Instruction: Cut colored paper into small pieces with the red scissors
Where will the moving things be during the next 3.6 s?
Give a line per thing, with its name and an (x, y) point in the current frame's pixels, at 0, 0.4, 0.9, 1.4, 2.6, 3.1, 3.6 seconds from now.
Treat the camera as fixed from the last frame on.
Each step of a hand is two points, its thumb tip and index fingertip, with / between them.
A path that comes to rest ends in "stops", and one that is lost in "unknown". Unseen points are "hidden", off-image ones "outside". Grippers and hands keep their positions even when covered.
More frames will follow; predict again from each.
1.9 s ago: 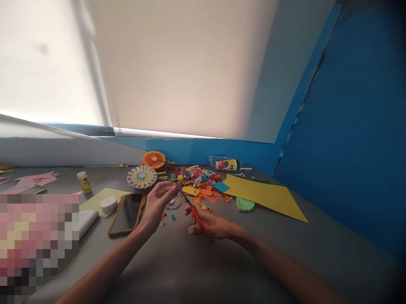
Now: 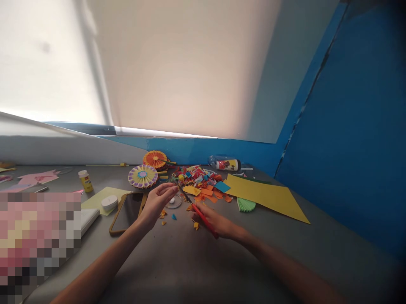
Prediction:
red and yellow handled scissors: (197, 209) (198, 209) (197, 209) (201, 204) (206, 197) (203, 198) (201, 199)
left hand: (176, 188)/(175, 185) (174, 186)/(172, 182) (176, 187)/(178, 187) (173, 196)/(172, 197) (177, 204)/(181, 196) (131, 207)/(126, 212) (125, 211)/(125, 199)
right hand: (188, 214)/(191, 215) (189, 213)/(192, 216) (189, 210)/(193, 215) (192, 205)/(198, 210) (198, 195)/(199, 199) (198, 197)/(198, 199) (194, 202)/(194, 204)

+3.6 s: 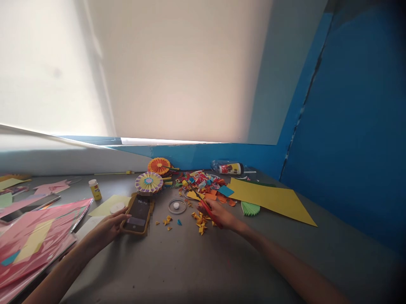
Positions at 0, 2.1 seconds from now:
red and yellow handled scissors: (204, 204) (208, 195)
left hand: (132, 217)/(132, 205) (195, 214)/(197, 217)
right hand: (197, 207)/(198, 208) (203, 196)/(210, 202)

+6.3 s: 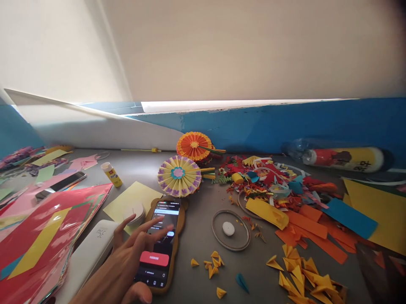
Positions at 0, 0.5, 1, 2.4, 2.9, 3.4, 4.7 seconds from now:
small folded yellow paper piece: hidden hidden hidden (293, 264) (300, 270) outside (283, 259)
left hand: (160, 262)/(162, 236) outside/(231, 299) (276, 265)/(270, 259) (297, 283)/(283, 250) (303, 286)/(292, 250) outside/(324, 287) (285, 276)/(269, 254)

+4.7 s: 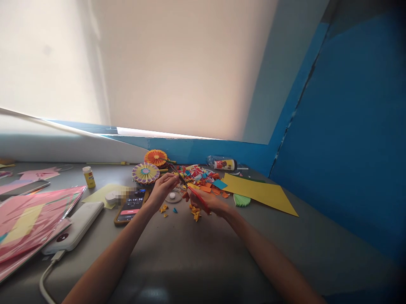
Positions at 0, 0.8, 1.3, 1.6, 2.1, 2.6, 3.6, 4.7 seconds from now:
red and yellow handled scissors: (192, 191) (191, 190) (193, 190) (193, 190) (193, 190) (195, 191) (203, 185) (198, 186)
small folded yellow paper piece: hidden hidden hidden hidden hidden hidden (183, 196) (184, 183)
left hand: (178, 177)/(178, 178) (178, 176)/(181, 179) (175, 174)/(177, 177) (174, 173)/(175, 178) (174, 174)/(176, 174) (176, 175)/(177, 175) (182, 198)/(183, 201) (184, 184)/(184, 184)
right hand: (188, 193)/(184, 200) (186, 197)/(187, 197) (187, 193)/(191, 199) (187, 193)/(191, 199) (187, 191)/(191, 199) (188, 199)/(192, 198) (192, 195)/(200, 191) (191, 186)/(191, 189)

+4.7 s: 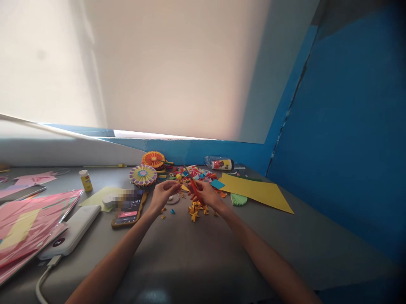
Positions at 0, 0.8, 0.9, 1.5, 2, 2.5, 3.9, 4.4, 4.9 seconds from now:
red and yellow handled scissors: (194, 187) (188, 195) (188, 195) (187, 193) (188, 192) (189, 191) (191, 186) (171, 183) (195, 177)
small folded yellow paper piece: (180, 184) (173, 175) (172, 175) (173, 175) (173, 175) (171, 175) hidden hidden hidden
left hand: (180, 185)/(180, 185) (173, 177)/(172, 183) (174, 177)/(172, 183) (173, 177)/(172, 183) (172, 176)/(173, 181) (171, 176)/(172, 181) (161, 198)/(154, 201) (160, 199)/(155, 203) (185, 206)/(189, 204)
right hand: (187, 187)/(187, 190) (182, 204)/(182, 203) (183, 203)/(182, 204) (180, 201)/(184, 202) (182, 199)/(185, 201) (186, 194)/(188, 202) (181, 193)/(188, 188) (173, 189)/(176, 185) (192, 180)/(194, 179)

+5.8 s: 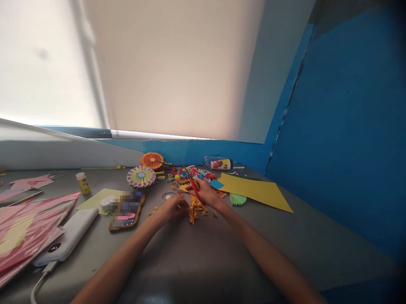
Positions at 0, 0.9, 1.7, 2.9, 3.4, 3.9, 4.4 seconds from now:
red and yellow handled scissors: (194, 187) (191, 184) (184, 195) stops
small folded yellow paper piece: hidden (179, 186) (170, 174) (170, 176) (169, 175) (166, 176) (165, 174)
left hand: (189, 210)/(190, 210) (178, 186)/(181, 185) (168, 177)/(169, 174) (169, 178)/(171, 177) (170, 177)/(172, 179) (168, 176)/(169, 179) (166, 175)/(168, 179)
right hand: (187, 191)/(190, 188) (181, 190)/(186, 189) (179, 212)/(176, 202) (176, 198)/(182, 203) (176, 199)/(180, 202) (177, 194)/(180, 201) (176, 198)/(180, 203)

